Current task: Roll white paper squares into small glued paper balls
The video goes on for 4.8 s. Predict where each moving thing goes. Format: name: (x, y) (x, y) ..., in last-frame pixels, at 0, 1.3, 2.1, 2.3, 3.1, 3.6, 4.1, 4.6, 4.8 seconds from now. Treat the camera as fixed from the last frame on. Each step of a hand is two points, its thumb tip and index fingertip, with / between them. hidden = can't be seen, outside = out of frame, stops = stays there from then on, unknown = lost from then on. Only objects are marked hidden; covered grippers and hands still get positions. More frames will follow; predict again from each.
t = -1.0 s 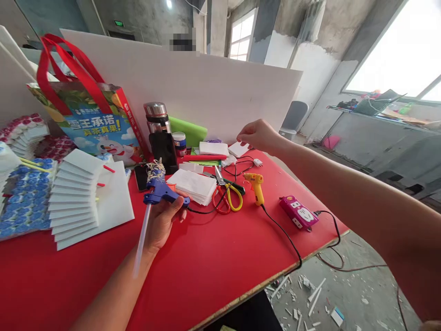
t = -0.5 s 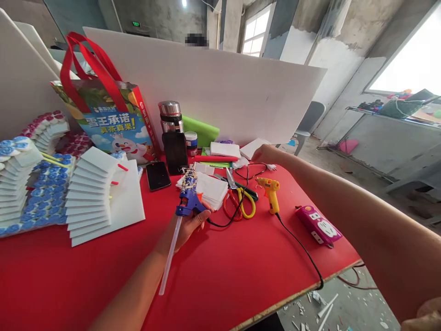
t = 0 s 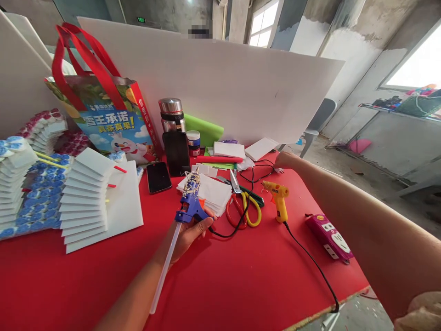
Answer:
blue hot glue gun: (191, 206) (131, 205) (161, 96) (196, 114) (228, 148) (233, 143) (241, 148) (238, 150) (238, 152)
white plug with black cord: (279, 169) (347, 204) (406, 146) (364, 170) (345, 213) (342, 215) stops
left hand: (213, 217)/(211, 218) (172, 193)/(171, 182) (191, 78)/(195, 71) (218, 104)/(218, 102) (241, 146)/(241, 149) (251, 143)/(249, 146) (263, 153)/(259, 144) (259, 157)/(253, 150) (258, 159)/(251, 149)
right hand: (273, 165)/(276, 164) (351, 201)/(347, 199) (412, 131)/(417, 129) (360, 169)/(359, 163) (343, 216)/(337, 211) (336, 215)/(335, 214) (335, 215)/(335, 217) stops

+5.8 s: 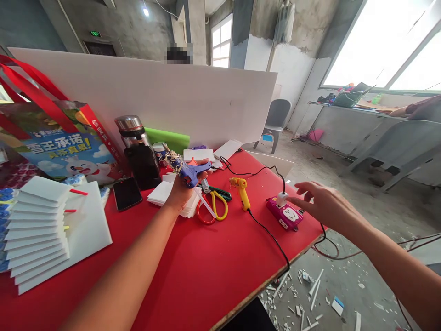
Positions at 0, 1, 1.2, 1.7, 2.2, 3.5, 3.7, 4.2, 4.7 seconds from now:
blue hot glue gun: (188, 173) (176, 181) (176, 185) (172, 184) (168, 184) (175, 179) (179, 181) (185, 190) (181, 196)
white plug with black cord: (282, 199) (281, 196) (281, 190) (259, 182) hidden (252, 176) stops
left hand: (208, 174)/(206, 161) (199, 180)/(196, 169) (198, 184)/(196, 176) (191, 181)/(189, 173) (184, 180)/(181, 172) (190, 177)/(187, 169) (192, 184)/(190, 178) (156, 188)/(161, 184) (158, 190)/(156, 188)
right hand: (287, 197)/(294, 191) (275, 198)/(281, 195) (279, 192)/(283, 194) (255, 179)/(258, 177) (212, 174)/(205, 167) (217, 172)/(204, 165) (195, 184)/(181, 172) (196, 186)/(190, 182) (191, 191)/(188, 187)

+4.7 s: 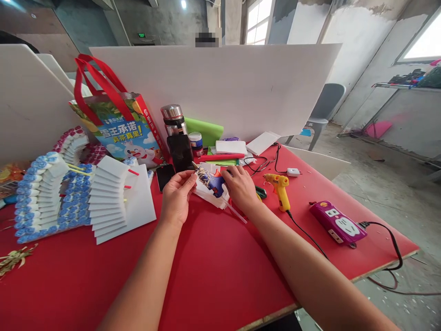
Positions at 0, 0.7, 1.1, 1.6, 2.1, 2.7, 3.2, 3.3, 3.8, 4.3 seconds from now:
blue hot glue gun: (214, 184) (217, 186) (215, 186) (222, 174) (235, 167) (230, 169) (218, 186) (217, 187) stops
left hand: (198, 175)/(194, 173) (205, 182)/(196, 176) (204, 182)/(196, 176) (197, 178)/(196, 178) (202, 180)/(202, 180) (197, 177)/(198, 171) (197, 179)/(196, 177) (197, 180)/(196, 178) (195, 181)/(192, 179) (196, 178)/(194, 182)
right hand: (225, 180)/(222, 176) (227, 180)/(226, 180) (226, 184)/(224, 181) (228, 182)/(222, 170) (227, 172)/(227, 175) (223, 178)/(222, 176) (219, 190)/(213, 182) (220, 191)/(214, 183) (225, 184)/(219, 175) (223, 183)/(218, 175)

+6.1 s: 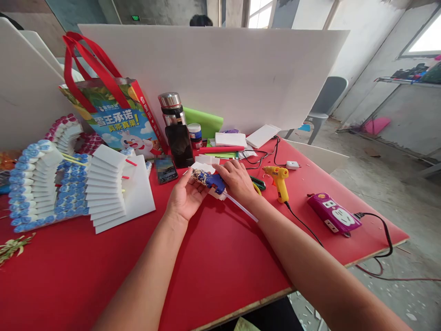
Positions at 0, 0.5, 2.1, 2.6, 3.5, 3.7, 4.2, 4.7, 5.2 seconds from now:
blue hot glue gun: (214, 181) (218, 167) (259, 132) stops
left hand: (192, 168)/(200, 169) (191, 166)/(203, 171) (217, 180)/(217, 190) (217, 180)/(216, 190) (192, 174)/(192, 174) (176, 178)/(177, 177) (179, 185)/(178, 181) (183, 186)/(183, 183) (183, 185)/(183, 182)
right hand: (220, 177)/(213, 167) (225, 162)/(219, 150) (290, 147)/(286, 140) (267, 145)/(271, 144) (224, 169)/(221, 165) (214, 188)/(217, 182) (218, 186)/(219, 189) (206, 187)/(212, 182) (215, 179)/(213, 184)

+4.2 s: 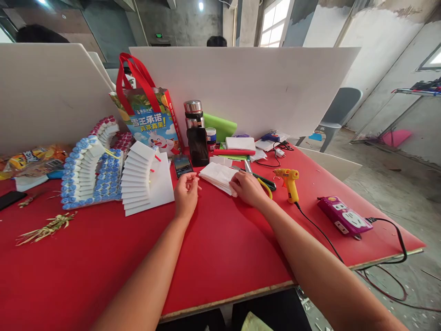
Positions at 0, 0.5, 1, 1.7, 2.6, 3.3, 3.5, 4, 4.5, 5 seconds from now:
white paper square: hidden hidden (218, 171) (217, 172) (228, 157) (226, 198) (228, 199) (228, 195) (229, 201) (232, 206)
left hand: (198, 178)/(197, 176) (202, 179)/(201, 177) (202, 179)/(201, 177) (198, 174)/(194, 171) (200, 160)/(203, 160) (213, 181)/(211, 183) (215, 183)/(214, 185) (210, 184)/(211, 181) (206, 181)/(217, 184) (219, 194)/(218, 201)
right hand: (232, 182)/(233, 185) (220, 183)/(226, 179) (229, 176)/(227, 181) (235, 174)/(229, 176) (245, 164)/(243, 162) (225, 185)/(230, 186) (224, 185)/(230, 185) (229, 183)/(223, 178) (233, 186)/(229, 188) (233, 192)/(229, 198)

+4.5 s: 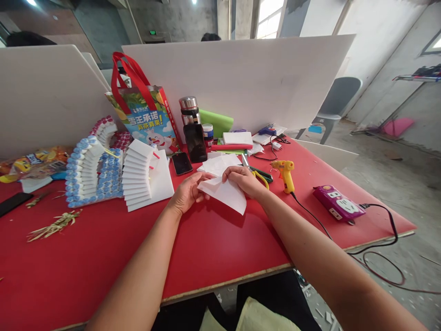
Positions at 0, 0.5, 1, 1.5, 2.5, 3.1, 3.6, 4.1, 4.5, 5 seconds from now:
left hand: (202, 175)/(213, 178) (216, 187)/(215, 194) (216, 183)/(213, 187) (206, 178)/(213, 174) (203, 181)/(209, 179) (213, 184)/(213, 180) (210, 184)/(214, 179) (206, 182)/(209, 183) (215, 187)/(217, 176) (207, 185)/(213, 176)
right hand: (229, 178)/(225, 181) (229, 184)/(226, 190) (220, 184)/(225, 187) (224, 179)/(222, 177) (225, 180)/(219, 180) (224, 182)/(219, 177) (226, 181)/(220, 178) (233, 180)/(227, 180) (223, 186)/(220, 186) (229, 182)/(221, 175)

